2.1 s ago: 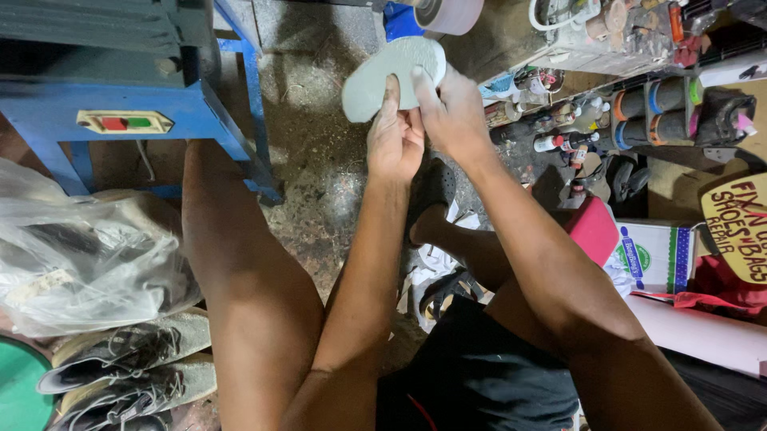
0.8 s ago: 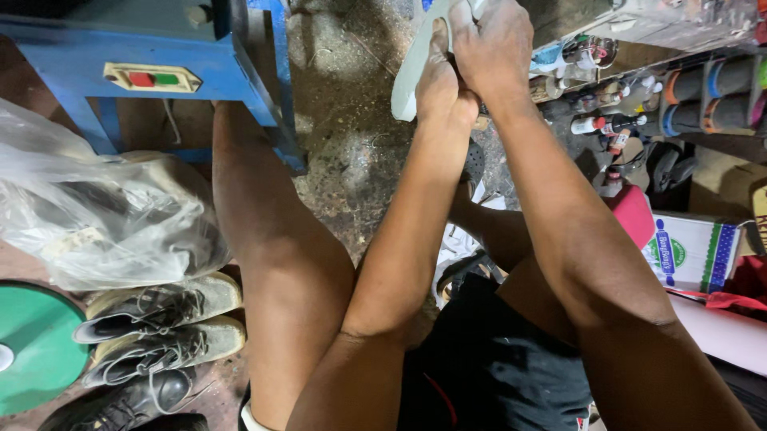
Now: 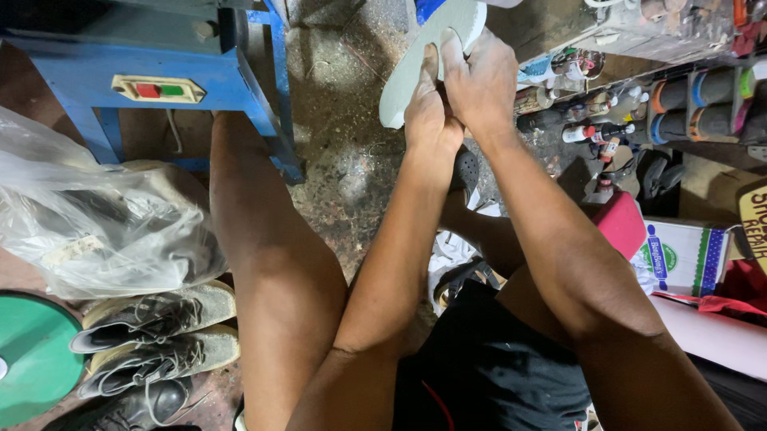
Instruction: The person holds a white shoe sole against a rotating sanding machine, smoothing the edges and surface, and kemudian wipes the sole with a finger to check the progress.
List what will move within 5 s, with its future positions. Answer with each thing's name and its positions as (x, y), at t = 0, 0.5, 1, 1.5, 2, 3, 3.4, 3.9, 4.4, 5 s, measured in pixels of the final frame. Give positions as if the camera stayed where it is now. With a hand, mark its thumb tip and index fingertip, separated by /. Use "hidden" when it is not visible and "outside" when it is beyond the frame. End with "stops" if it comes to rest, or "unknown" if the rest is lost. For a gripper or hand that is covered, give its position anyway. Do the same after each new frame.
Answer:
white shoe sole: (425, 51) (429, 49) (419, 48) (403, 47) (407, 47) (434, 115) (439, 96) (449, 81) (447, 100) (442, 104)
left hand: (428, 51)/(440, 52) (429, 52)/(434, 47) (421, 52)/(435, 54) (421, 55)/(431, 58) (427, 58)/(434, 60) (462, 133)/(414, 61) (460, 88)/(425, 55) (469, 59)/(444, 48) (469, 91)/(420, 48) (458, 115)/(417, 56)
right hand: (447, 32)/(453, 31) (452, 35)/(452, 32) (450, 51)/(452, 57) (512, 34)/(460, 47) (519, 36)/(465, 41) (419, 49)/(416, 67) (439, 47)/(417, 57) (451, 23)/(422, 35) (455, 49)/(434, 40) (451, 71)/(437, 41)

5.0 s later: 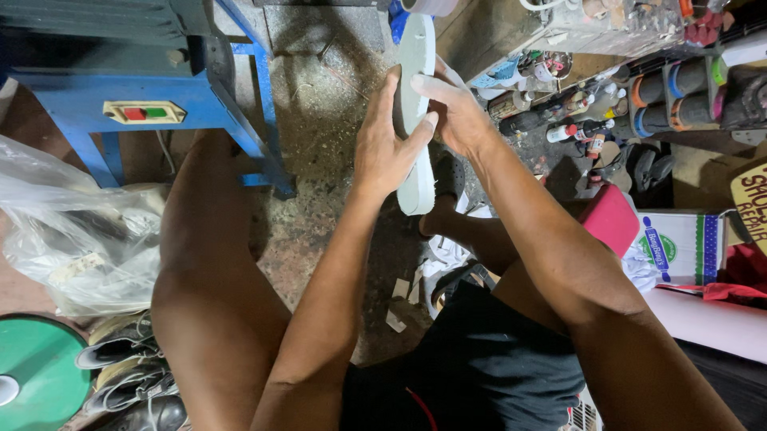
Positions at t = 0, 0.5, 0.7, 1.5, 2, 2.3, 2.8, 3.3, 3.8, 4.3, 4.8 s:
white shoe sole: (416, 113) (414, 112) (416, 110) (389, 86) (384, 86) (393, 74) (402, 65) (398, 58) (396, 59) (381, 52) (393, 47)
left hand: (432, 121)/(388, 70) (429, 131)/(393, 65) (430, 133)/(394, 66) (393, 119)/(365, 52) (379, 108)/(398, 105) (380, 94)/(392, 84) (403, 73)/(419, 77) (399, 62)/(412, 70) (399, 66)/(407, 67) stops
right hand: (418, 81)/(407, 54) (421, 96)/(416, 53) (421, 98)/(417, 49) (432, 72)/(418, 62) (433, 68)/(416, 59) (425, 67)/(415, 65) (411, 42)/(423, 44) (414, 27)/(426, 36) (416, 35)/(424, 38) (429, 47)/(424, 65) (407, 46)/(412, 48)

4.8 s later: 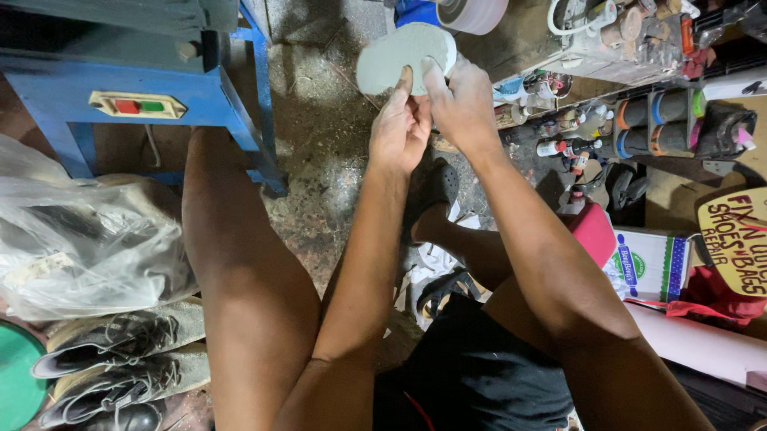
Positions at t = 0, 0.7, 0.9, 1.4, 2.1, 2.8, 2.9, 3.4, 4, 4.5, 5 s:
white shoe sole: (405, 57) (405, 49) (407, 50) (413, 58) (387, 59) (403, 52) (403, 53) (400, 55) (407, 59) (413, 62) (418, 67)
left hand: (403, 74)/(412, 74) (407, 62)/(414, 69) (408, 66)/(417, 70) (413, 73)/(424, 78) (400, 79)/(401, 71) (402, 59)/(412, 67) (402, 58)/(412, 65) (404, 60)/(414, 66) (410, 66)/(419, 70) (415, 69)/(425, 78) (420, 76)/(434, 85)
right hand: (425, 60)/(425, 61) (429, 46)/(429, 48) (431, 50)/(429, 49) (440, 61)/(438, 55) (450, 83)/(439, 84) (422, 61)/(419, 57) (420, 57)/(419, 63) (420, 64)/(415, 59) (427, 70)/(423, 61) (435, 76)/(431, 66) (442, 82)/(434, 70)

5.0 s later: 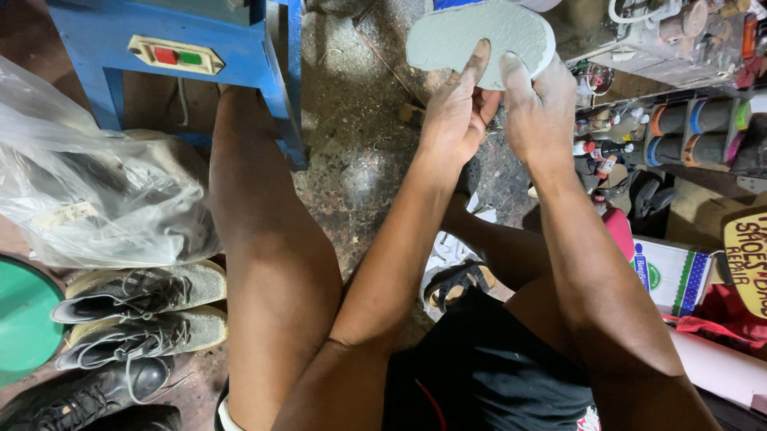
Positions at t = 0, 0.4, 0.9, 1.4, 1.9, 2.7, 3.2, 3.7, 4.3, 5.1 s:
white shoe sole: (481, 41) (474, 46) (461, 31) (470, 28) (479, 35) (492, 40) (480, 46) (471, 27) (475, 27) (485, 37)
left hand: (479, 51)/(489, 63) (462, 49)/(476, 53) (457, 36)/(464, 35) (468, 31)/(475, 39) (476, 46)/(481, 42) (489, 51)/(497, 57) (466, 48)/(476, 38) (460, 22)/(479, 29) (463, 23)/(482, 23) (474, 37)/(483, 31)
right hand: (510, 58)/(501, 45) (514, 70)/(503, 73) (485, 38)/(478, 31) (496, 35)/(490, 34) (512, 50)/(505, 51) (534, 66)/(519, 71) (517, 89)/(504, 77) (493, 53)/(488, 57) (497, 58)/(493, 58) (514, 76)/(508, 73)

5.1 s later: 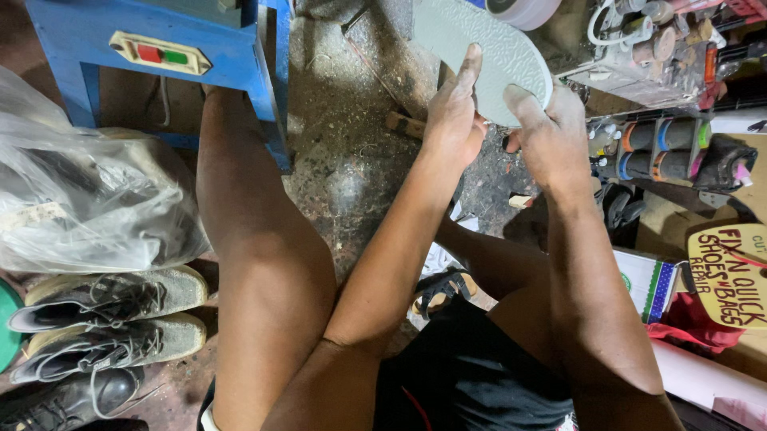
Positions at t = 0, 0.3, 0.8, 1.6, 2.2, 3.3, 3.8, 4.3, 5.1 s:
white shoe sole: (482, 55) (485, 62) (473, 57) (489, 62) (473, 68) (483, 74) (493, 54) (496, 60) (501, 90)
left hand: (471, 54)/(477, 49) (464, 56)/(479, 65) (448, 35)/(470, 36) (465, 37)/(481, 45) (461, 57)/(479, 56) (453, 56)/(472, 60) (467, 27)/(489, 47) (470, 32)/(494, 49) (461, 61)/(476, 68)
right hand: (512, 93)/(505, 90) (516, 103)/(506, 98) (508, 84)/(496, 82) (533, 96)/(517, 88) (548, 84)/(486, 99) (535, 97)/(481, 108) (548, 48)/(489, 72) (552, 66)/(492, 86) (578, 104)/(503, 111)

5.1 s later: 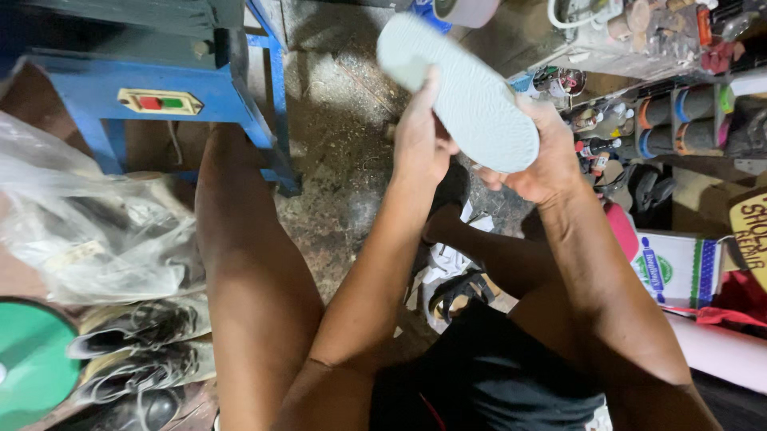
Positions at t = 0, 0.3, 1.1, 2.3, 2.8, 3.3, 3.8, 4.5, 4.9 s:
white shoe sole: (459, 93) (449, 142) (485, 248) (519, 178) (455, 122) (441, 80) (438, 68) (449, 64) (449, 65)
left hand: (419, 73)/(440, 76) (407, 135)/(402, 111) (464, 252)/(448, 215) (449, 137)/(436, 99) (399, 70)/(415, 80) (405, 49)/(396, 41) (406, 34)/(410, 34) (414, 23)/(424, 21) (415, 29)/(416, 23)
right hand: (523, 97)/(461, 113) (557, 168)/(464, 162) (602, 277)/(488, 250) (665, 199)/(540, 202) (533, 132)/(463, 158) (476, 76)/(441, 103) (463, 57)/(437, 87) (473, 43)/(444, 74) (476, 50)/(440, 74)

